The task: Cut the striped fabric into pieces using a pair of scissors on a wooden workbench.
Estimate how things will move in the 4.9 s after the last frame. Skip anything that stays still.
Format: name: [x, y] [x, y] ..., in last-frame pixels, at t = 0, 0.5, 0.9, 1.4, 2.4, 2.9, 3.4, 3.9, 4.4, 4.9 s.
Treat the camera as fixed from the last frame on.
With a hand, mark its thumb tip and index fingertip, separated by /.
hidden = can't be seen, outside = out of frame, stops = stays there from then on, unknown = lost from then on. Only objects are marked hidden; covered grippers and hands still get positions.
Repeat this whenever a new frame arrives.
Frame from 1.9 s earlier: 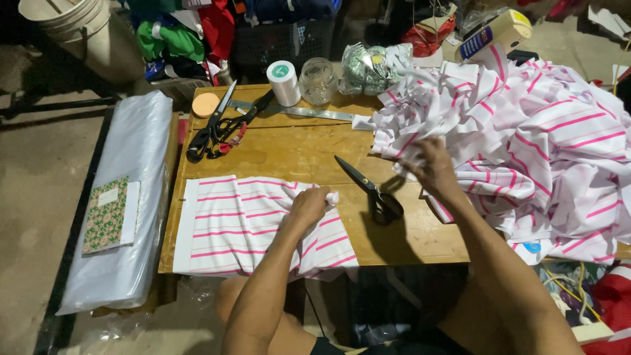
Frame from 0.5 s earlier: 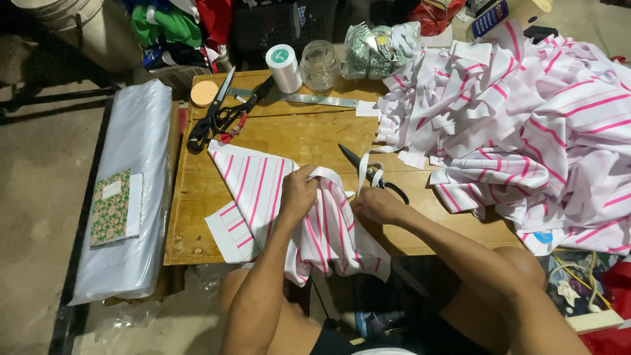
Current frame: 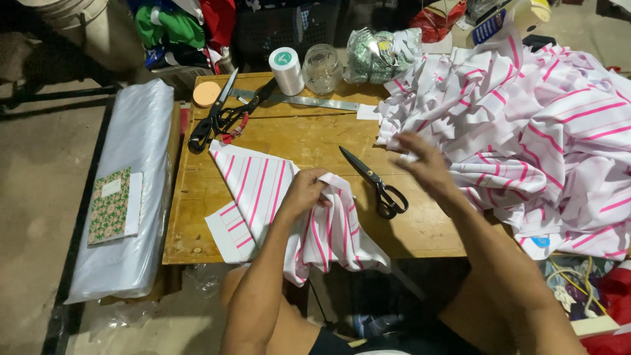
white fabric piece with pink stripes: [291, 217] [308, 210] [300, 208] [287, 203] [267, 181] [270, 178] [265, 177] [266, 174] [256, 182] [262, 190]
left hand: [326, 181]/[336, 181] [251, 148]/[254, 141] [224, 155]/[218, 146] [322, 197]/[327, 185] [325, 220]/[328, 184] [330, 193]/[323, 169] [303, 185]/[297, 178] [315, 189]/[298, 174] [276, 175]/[266, 163] [286, 186]/[285, 179]
right hand: [388, 164]/[392, 137] [376, 183]/[377, 184] [379, 154]/[379, 134] [354, 240]/[352, 226] [337, 273]/[324, 234] [329, 272]/[318, 236] [328, 255]/[324, 232] [324, 255]/[314, 225] [358, 227]/[356, 221] [353, 243]/[357, 238]

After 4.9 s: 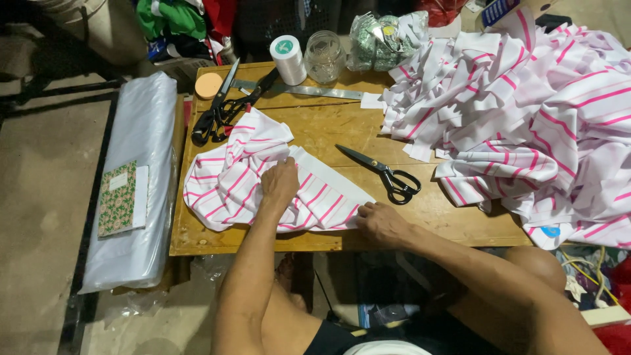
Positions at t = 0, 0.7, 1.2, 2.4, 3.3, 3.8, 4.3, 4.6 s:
black tailor's scissors: [383, 172] [383, 172] [383, 172] [383, 172] [383, 172] [376, 166] [378, 168] [386, 192]
left hand: [290, 175]/[289, 168] [311, 190]/[289, 156] [294, 162]/[287, 159] [306, 170]/[287, 149] [344, 209]/[322, 168] [346, 209]/[326, 172] [356, 218]/[335, 181] [356, 213]/[336, 181]
right hand: [359, 230]/[362, 226] [370, 238]/[362, 223] [364, 242]/[353, 214] [366, 248]/[355, 216] [363, 252]/[350, 220] [386, 200]/[387, 190] [392, 190]/[395, 177] [403, 207]/[399, 209]

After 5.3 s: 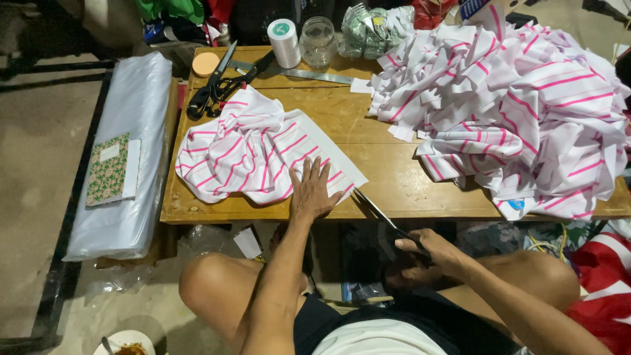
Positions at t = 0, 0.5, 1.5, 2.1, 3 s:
black tailor's scissors: [390, 225] [386, 218] [381, 208] [383, 211] [367, 197]
right hand: [392, 247]/[407, 255] [384, 233]/[395, 244] [378, 230]/[394, 238] [385, 233]/[402, 241] [366, 219]/[382, 226]

